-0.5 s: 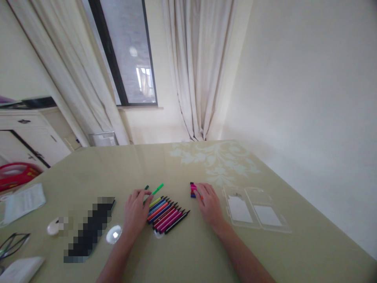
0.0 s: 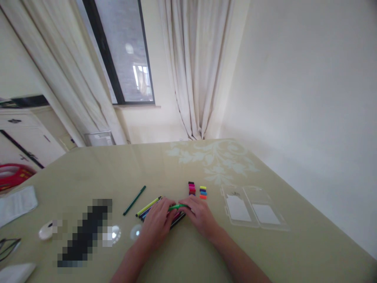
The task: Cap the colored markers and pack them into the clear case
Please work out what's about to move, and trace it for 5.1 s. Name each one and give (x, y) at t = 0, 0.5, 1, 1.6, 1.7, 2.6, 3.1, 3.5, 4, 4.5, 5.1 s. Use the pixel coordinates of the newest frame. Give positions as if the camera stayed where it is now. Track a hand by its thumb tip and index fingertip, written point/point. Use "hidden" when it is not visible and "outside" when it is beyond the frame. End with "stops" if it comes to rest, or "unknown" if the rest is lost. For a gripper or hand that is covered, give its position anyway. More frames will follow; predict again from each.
black marker: (177, 221) (177, 221) (177, 221) (177, 221) (177, 221) (177, 221) (178, 219) (171, 214) (167, 211) (166, 211) (173, 208)
magenta marker: (171, 221) (171, 221) (171, 221) (171, 221) (171, 221) (171, 221) (176, 215) (169, 211) (166, 207) (165, 207) hidden
pink marker: (168, 219) (168, 219) (168, 219) (168, 219) (168, 219) (168, 219) (174, 212) (167, 208) (164, 205) hidden hidden
red marker: (165, 218) (165, 218) (165, 218) (165, 218) (165, 218) (165, 218) (166, 211) (166, 206) (163, 203) hidden hidden
brown marker: (163, 215) (163, 215) (163, 215) (163, 215) (163, 215) (163, 215) (164, 209) (165, 205) hidden hidden hidden
indigo marker: (160, 214) (160, 214) (160, 214) (160, 214) (160, 214) (160, 214) (163, 207) (164, 202) hidden hidden hidden
orange marker: (157, 212) (157, 212) (157, 212) (157, 212) (157, 212) (157, 212) (161, 205) (164, 200) hidden hidden hidden
light blue marker: (155, 210) (155, 210) (155, 210) (155, 210) (155, 210) (155, 210) (160, 204) (163, 199) hidden hidden (149, 205)
dark blue marker: (152, 208) (152, 208) (152, 208) (152, 208) (152, 208) (152, 208) (146, 216) hidden hidden hidden (147, 203)
light green marker: (174, 208) (171, 208) (151, 198) (149, 203) (149, 203) (149, 203) (145, 205) (143, 204) (140, 203) (137, 202) (142, 200)
dark green marker: (134, 200) (134, 200) (134, 200) (136, 198) (140, 193) (147, 200) (144, 208) (141, 207) (138, 203) (136, 202) (140, 200)
black marker cap: (191, 183) (191, 183) (191, 183) (191, 183) (191, 183) (191, 183) (191, 183) (191, 183) (191, 183) (184, 194) (193, 199)
light green marker cap: (182, 205) (195, 193) (204, 184) stops
dark green marker cap: (144, 189) (144, 189) (144, 189) (145, 189) (151, 184) (201, 195) (202, 196) hidden hidden hidden hidden
left hand: (175, 210)/(176, 208) (174, 205)/(168, 211) (149, 198)/(152, 197) (133, 196)/(133, 198) (139, 193)/(141, 194) (144, 197)/(143, 201) (183, 215)/(166, 195) (175, 209)/(157, 192) (172, 205)/(155, 189) (171, 208)/(166, 198) (175, 205)/(175, 203)
right hand: (180, 209)/(177, 204) (186, 201)/(183, 199) (208, 188)/(201, 181) (205, 188)/(198, 180) (197, 189)/(192, 181) (200, 195)/(200, 197) (202, 198)/(201, 200) (202, 194)/(200, 194) (185, 192)/(190, 179) (184, 193)/(184, 192) (195, 199)/(193, 195)

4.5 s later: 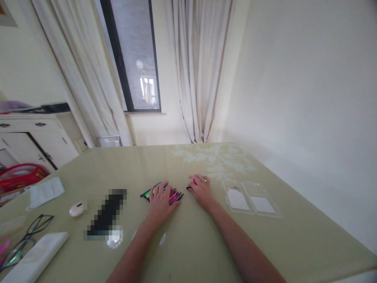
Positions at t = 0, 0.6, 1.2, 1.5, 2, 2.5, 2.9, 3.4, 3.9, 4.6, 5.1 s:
black marker: (174, 202) (180, 197) (183, 197) (186, 199) (188, 200) (188, 201) (192, 203) (192, 204) (192, 203) (190, 206) (192, 204)
black marker cap: (189, 188) (198, 189) (199, 193) (198, 197) (199, 197) (199, 198) (200, 201) hidden hidden (192, 206) (196, 203)
left hand: (177, 201)/(173, 192) (182, 196)/(181, 196) (186, 200)/(185, 197) (187, 201)/(187, 200) (188, 201)/(188, 201) (190, 202)/(189, 203) (190, 207)/(191, 207) (190, 207)/(191, 207) (191, 205)/(192, 208) (192, 211)/(189, 208) (191, 207)/(191, 208)
right hand: (189, 189)/(188, 188) (200, 190)/(198, 187) (197, 196)/(194, 193) (195, 200)/(193, 198) (196, 199)/(194, 197) (196, 200)/(195, 199) (193, 204)/(191, 204) (192, 204)/(193, 205) (193, 203)/(195, 205) (192, 205)/(196, 206) (196, 195)/(195, 200)

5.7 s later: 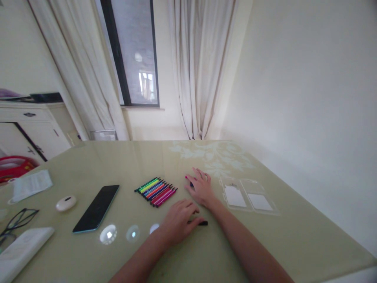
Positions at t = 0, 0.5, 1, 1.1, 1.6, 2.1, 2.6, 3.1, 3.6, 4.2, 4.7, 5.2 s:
magenta marker: (167, 197) (173, 195) (174, 188) (174, 188) (181, 190) (183, 196) (186, 217) stops
pink marker: (164, 197) (164, 197) (164, 197) (164, 197) (164, 197) (164, 197) (164, 197) (170, 194) (175, 191) (179, 191) (185, 206) (184, 214)
magenta marker cap: (188, 178) (191, 182) (192, 181) (192, 181) (192, 186) (192, 189) (197, 215) stops
pink marker cap: (193, 177) (193, 177) (193, 177) (193, 177) (193, 177) (193, 177) (190, 181) (187, 188) (188, 185) (187, 188) (195, 206) (197, 213)
red marker cap: hidden hidden hidden hidden hidden hidden hidden hidden hidden hidden (192, 182) (186, 192)
left hand: (200, 217)/(196, 215) (174, 193)/(172, 196) (178, 190)/(177, 187) (179, 190)/(178, 188) (183, 193)/(183, 193) (186, 200)/(188, 196) (191, 209)/(192, 213) (172, 193)/(170, 195) (178, 192)/(176, 193) (180, 192)/(181, 192) (188, 206)/(195, 207) (167, 191)/(167, 192)
right hand: (186, 185)/(187, 177) (189, 183)/(187, 183) (189, 183)/(189, 182) (189, 183)/(188, 182) (188, 189)/(187, 189) (187, 194)/(187, 194) (190, 187)/(191, 180) (187, 188)/(186, 189) (187, 187)/(186, 186) (187, 190)/(186, 189) (194, 183)/(192, 182) (187, 193)/(186, 192)

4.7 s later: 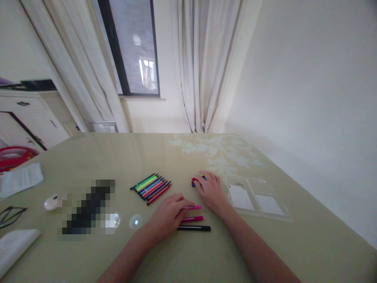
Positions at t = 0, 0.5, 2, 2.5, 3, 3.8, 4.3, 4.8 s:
pink marker: (186, 208) (184, 217) stops
red marker: (159, 194) (164, 189) (177, 191) (182, 202) (184, 212) stops
brown marker: (157, 192) (157, 192) (157, 192) (157, 192) (162, 188) (178, 190) (183, 200) (183, 205)
indigo marker: (154, 190) (154, 190) (154, 190) (154, 190) (154, 190) (154, 190) (154, 190) (161, 186)
pink marker cap: (197, 208) (198, 216) stops
red marker cap: (194, 180) (187, 190) (187, 189) (193, 196) (197, 211) stops
brown marker cap: hidden hidden hidden (195, 182) (186, 191) (189, 188) (195, 196) (197, 205)
left hand: (189, 207)/(196, 208) (166, 189)/(166, 190) (178, 191)/(177, 193) (185, 201)/(191, 198) (162, 190)/(162, 189) (177, 192)/(177, 192) (184, 202)/(190, 199) (158, 186)/(157, 186)
right hand: (196, 180)/(194, 179) (188, 191)/(187, 191) (188, 190)/(185, 190) (197, 176)/(195, 175) (186, 193)/(185, 193) (187, 188)/(184, 191) (193, 183)/(190, 183) (193, 183)/(192, 183)

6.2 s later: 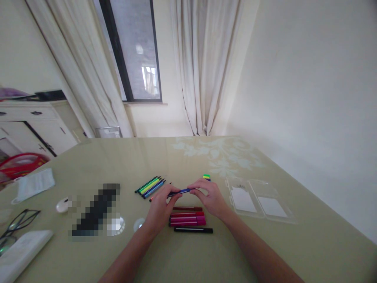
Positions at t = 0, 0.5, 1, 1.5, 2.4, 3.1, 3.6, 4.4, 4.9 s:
indigo marker: (181, 192) (188, 210) stops
orange marker: (157, 191) (157, 191) (167, 193) (176, 190) (183, 192) (184, 204) stops
dark green marker: (146, 184) (146, 184) (146, 184) (146, 184) (146, 184) (146, 184) (146, 184) (149, 184) (173, 182)
indigo marker cap: (192, 189) (199, 210) stops
orange marker cap: hidden (205, 184) (201, 183) (200, 182) (192, 189) (195, 203) stops
dark green marker cap: hidden (203, 191) (203, 191) (203, 191) (203, 191) (203, 191) (202, 186) (200, 185) (200, 180)
left hand: (179, 194)/(181, 193) (185, 201)/(188, 203) (166, 191)/(166, 192) (174, 190)/(175, 190) (180, 193)/(184, 193) (183, 200)/(183, 202) (140, 184)/(140, 187) (143, 185)/(143, 187) (169, 185)/(170, 183)
right hand: (189, 191)/(187, 190) (209, 181)/(208, 183) (200, 185)/(197, 188) (199, 181)/(198, 184) (191, 188)/(190, 190) (204, 182)/(202, 183) (203, 187)/(202, 186) (199, 187)/(198, 186) (198, 182)/(197, 179)

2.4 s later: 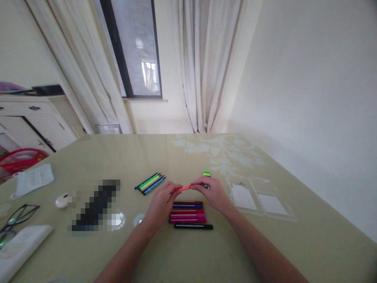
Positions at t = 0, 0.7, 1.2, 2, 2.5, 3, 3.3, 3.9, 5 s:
orange marker: (183, 188) (184, 200) stops
light blue marker: (154, 186) (154, 186) (154, 186) (154, 186) hidden hidden hidden hidden (166, 186)
dark green marker: (146, 181) (146, 181) (146, 180) (149, 180) (174, 178) (180, 182) (186, 184) (184, 186) (185, 194)
orange marker cap: (193, 186) (196, 200) stops
dark green marker cap: (204, 187) (204, 187) (203, 183) (200, 181) (201, 176) (200, 178) (199, 182) (197, 183) (196, 194)
left hand: (180, 190)/(184, 189) (183, 196)/(184, 198) (140, 180)/(140, 183) (143, 181)/(143, 183) (170, 181)/(170, 179) (174, 185)/(176, 182) (176, 186)/(178, 184) (177, 186)/(179, 185) (164, 186)/(162, 187)
right hand: (191, 184)/(190, 186) (204, 179)/(202, 180) (204, 184)/(202, 183) (199, 184)/(198, 183) (198, 179)/(198, 175) (198, 180)/(198, 176) (196, 183)/(195, 180) (193, 185)/(193, 183) (206, 181)/(205, 182)

